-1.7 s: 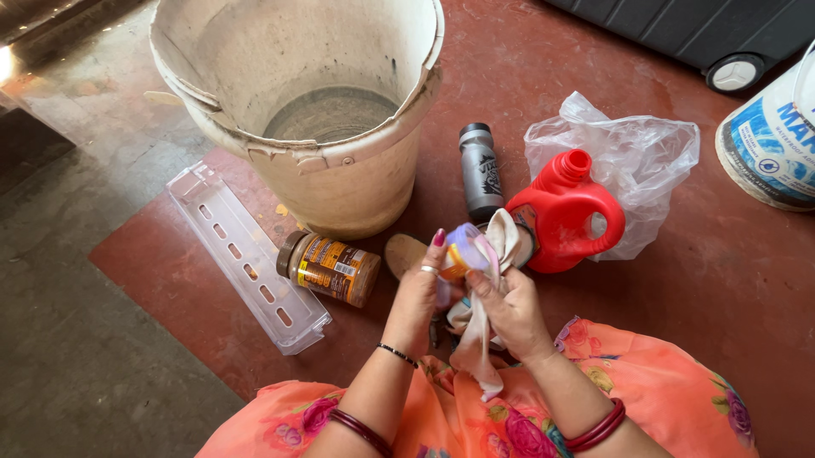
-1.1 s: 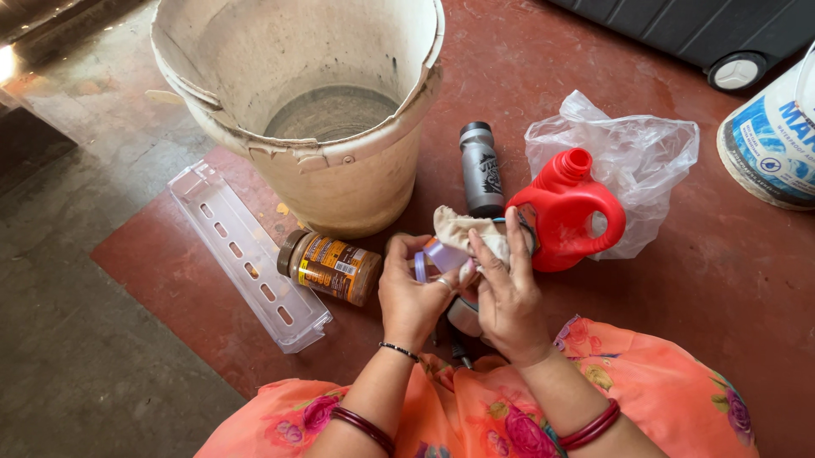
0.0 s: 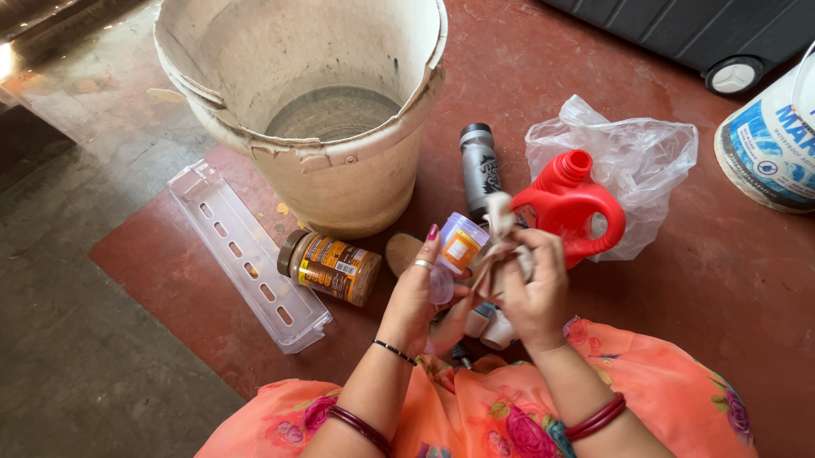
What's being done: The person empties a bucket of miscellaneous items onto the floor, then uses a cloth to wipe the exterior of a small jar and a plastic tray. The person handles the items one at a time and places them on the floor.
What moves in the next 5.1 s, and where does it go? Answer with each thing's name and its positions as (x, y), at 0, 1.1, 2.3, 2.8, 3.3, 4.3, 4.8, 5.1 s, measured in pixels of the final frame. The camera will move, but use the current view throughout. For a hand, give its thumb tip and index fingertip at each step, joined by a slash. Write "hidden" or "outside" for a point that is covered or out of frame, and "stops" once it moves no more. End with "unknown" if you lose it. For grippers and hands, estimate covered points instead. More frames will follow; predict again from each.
small purple jar with orange label: (461, 243) (466, 250) (471, 250) (489, 264) (482, 251) (445, 269) (446, 275) (452, 279)
purple jar lid: (439, 284) (457, 297) (454, 280) (460, 286) (455, 276) hidden hidden hidden
white cloth with pink stripe: (494, 257) (490, 254) (504, 274) (502, 307) (506, 288) (472, 265) (472, 277) (466, 324)
left hand: (429, 237)/(458, 260) (465, 265)/(480, 274) (488, 279)/(467, 259) (493, 294)/(475, 254) (502, 292)/(475, 238) (407, 234)/(441, 236) (417, 251)/(452, 238) (431, 250)/(458, 239)
right hand: (507, 257)/(511, 236) (499, 262)/(507, 234) (531, 242)/(508, 241) (518, 242)/(479, 248) (534, 244)/(492, 238) (456, 292)/(476, 248) (450, 302)/(464, 264) (450, 304)/(462, 271)

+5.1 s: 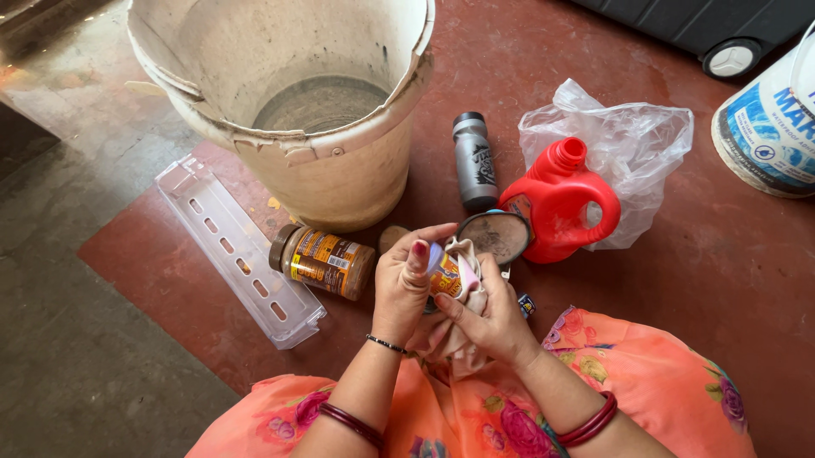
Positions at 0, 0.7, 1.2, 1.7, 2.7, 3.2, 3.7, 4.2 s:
small purple jar with orange label: (443, 272) (407, 239) (442, 259) (459, 258) (474, 271) (454, 251) (461, 260) (465, 254)
white cloth with pink stripe: (458, 318) (502, 239) (466, 273) (497, 277) (494, 253) (472, 260) (484, 271) (501, 274)
left hand: (420, 244)/(450, 231) (412, 231)/(381, 217) (424, 236)/(446, 244) (454, 258)/(447, 237) (476, 306)/(470, 219) (451, 248)/(465, 240) (446, 245)/(457, 244) (476, 277)/(452, 238)
right hand: (441, 297)/(454, 264) (543, 225)/(536, 207) (454, 280)/(467, 245) (500, 242)/(491, 235) (492, 245)/(481, 238) (481, 273)/(488, 225) (478, 258)/(481, 225) (505, 249)/(496, 229)

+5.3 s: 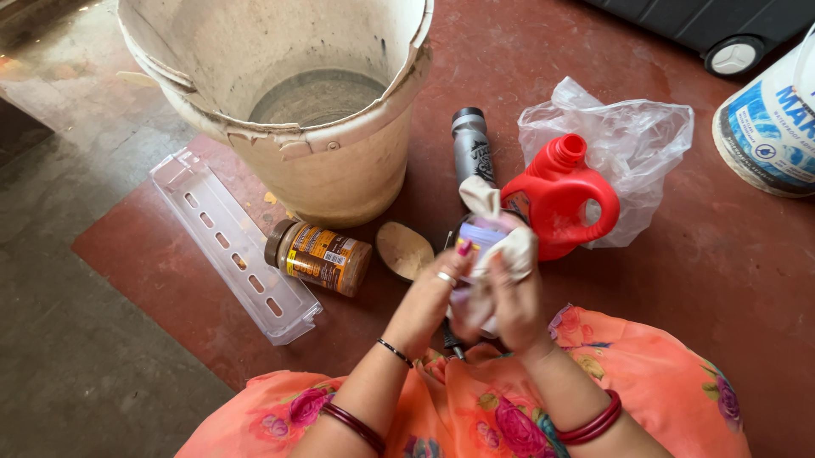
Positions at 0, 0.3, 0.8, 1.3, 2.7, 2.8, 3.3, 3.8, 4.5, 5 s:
small purple jar with orange label: (479, 246) (465, 254) (469, 259) (463, 279) (449, 255) (458, 259) (440, 250) (438, 250) (459, 251) (458, 249)
white cloth with pink stripe: (500, 254) (490, 274) (497, 274) (495, 277) (481, 276) (491, 272) (475, 285) (464, 268) (482, 288) (495, 269)
left hand: (460, 248)/(482, 253) (446, 239)/(471, 246) (452, 243)/(472, 264) (454, 245)/(483, 263) (425, 235)/(457, 242) (437, 239)/(461, 242) (437, 246)/(426, 227) (414, 229)/(437, 225) (462, 268)/(444, 215) (462, 277)/(444, 207)
right hand: (493, 260)/(502, 220) (495, 256)/(496, 223) (498, 245)/(489, 234) (478, 264)/(481, 253) (493, 246)/(496, 227) (507, 242)/(508, 219) (458, 277)/(472, 255) (448, 283)/(454, 247) (497, 251)/(482, 218) (507, 248)/(492, 221)

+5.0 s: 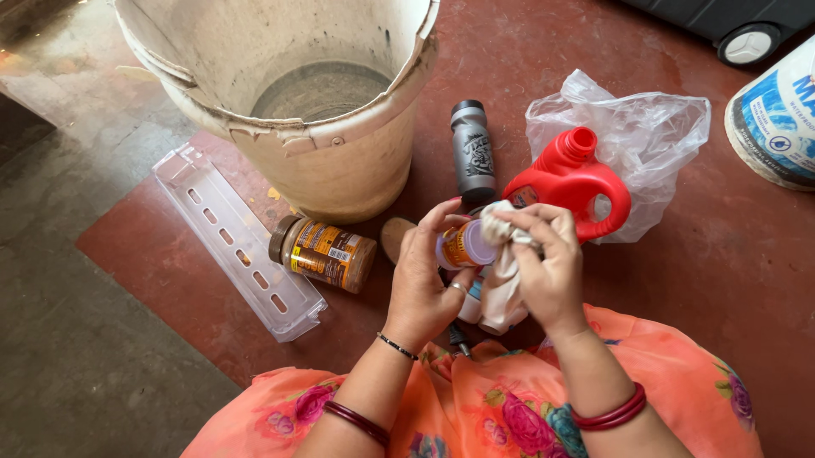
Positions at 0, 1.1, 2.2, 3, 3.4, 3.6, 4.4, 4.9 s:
small purple jar with orange label: (466, 244) (456, 234) (435, 247) (445, 242) (455, 238) (452, 232) (446, 237) (439, 243)
white cloth with pink stripe: (504, 265) (497, 264) (491, 261) (471, 277) (490, 256) (464, 274) (483, 267) (485, 269)
left hand: (470, 273)/(452, 201) (436, 231)/(451, 212) (406, 222)/(440, 222) (421, 223)/(455, 232) (436, 233)/(453, 238) (425, 226)/(459, 235) (429, 232)/(442, 223) (434, 236)/(429, 216)
right hand: (517, 243)/(501, 215) (508, 250)/(506, 226) (503, 261)/(489, 233) (481, 277)/(478, 249) (491, 260)/(492, 230) (461, 283)/(455, 264) (489, 267)/(494, 232) (498, 267)/(500, 228)

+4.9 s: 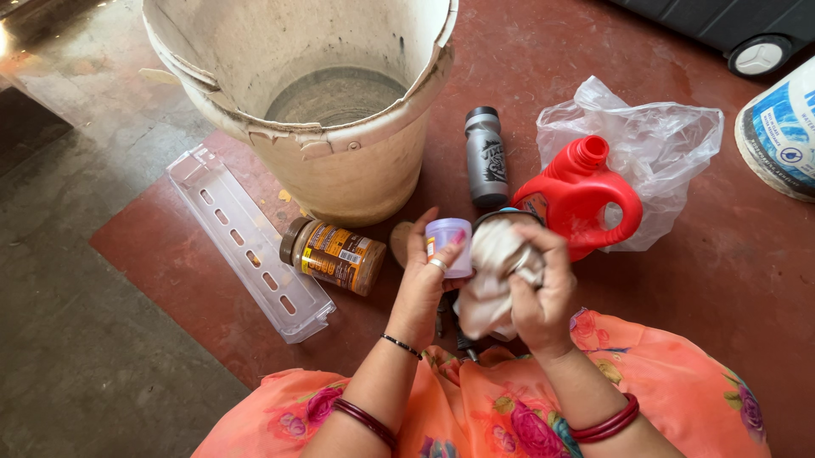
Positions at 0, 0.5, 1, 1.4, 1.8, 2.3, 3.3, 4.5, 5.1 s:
small purple jar with orange label: (450, 247) (448, 245) (451, 249) (455, 270) (453, 250) (454, 242) (472, 259) (469, 239) (473, 213)
white cloth with pink stripe: (497, 274) (478, 297) (467, 290) (474, 254) (488, 258) (490, 274) (492, 290) (502, 272) (520, 252)
left hand: (445, 240)/(440, 220) (431, 231)/(443, 215) (427, 230)/(450, 217) (437, 232)/(467, 227) (430, 225)/(450, 234) (428, 227)/(440, 228) (451, 238)/(478, 245) (471, 247)/(462, 230) (432, 207)/(485, 223)
right hand: (510, 271)/(512, 233) (495, 287)/(486, 260) (452, 304)/(458, 277) (455, 292)/(481, 231) (461, 285)/(490, 233) (476, 274)/(490, 239) (507, 246)/(502, 221) (525, 248)/(519, 222) (499, 264)/(525, 208)

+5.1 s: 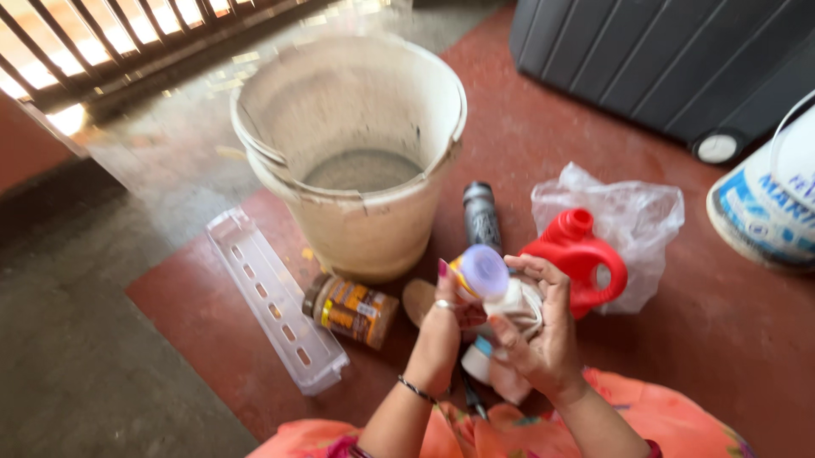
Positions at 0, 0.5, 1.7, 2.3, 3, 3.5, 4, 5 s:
small purple jar with orange label: (478, 274) (499, 217) hidden hidden hidden hidden hidden hidden
white cloth with pink stripe: (517, 305) (503, 315) (526, 421) (521, 427) (365, 409) (301, 383) (694, 405) (681, 403)
dirty white bucket with broken rim: (353, 155) (352, 171) (413, 244) (393, 196) (353, 154) stops
clear slotted plastic tray: (275, 302) (275, 302) (275, 302) (275, 302) (275, 302) (272, 313) (494, 316) (471, 305)
left hand: (444, 269)/(488, 284) (392, 256)/(363, 187) (414, 392)/(421, 375) (389, 346)/(398, 317) (204, 269)/(192, 253) (64, 355)/(92, 334) (245, 259)/(271, 250) (311, 276)/(337, 268)
right hand: (500, 315)/(519, 269) (544, 219)/(512, 232) (584, 326)/(531, 314) (556, 338)/(516, 349) (323, 389)/(325, 372) (278, 394)/(290, 384) (775, 266)/(726, 244) (649, 371)/(643, 318)

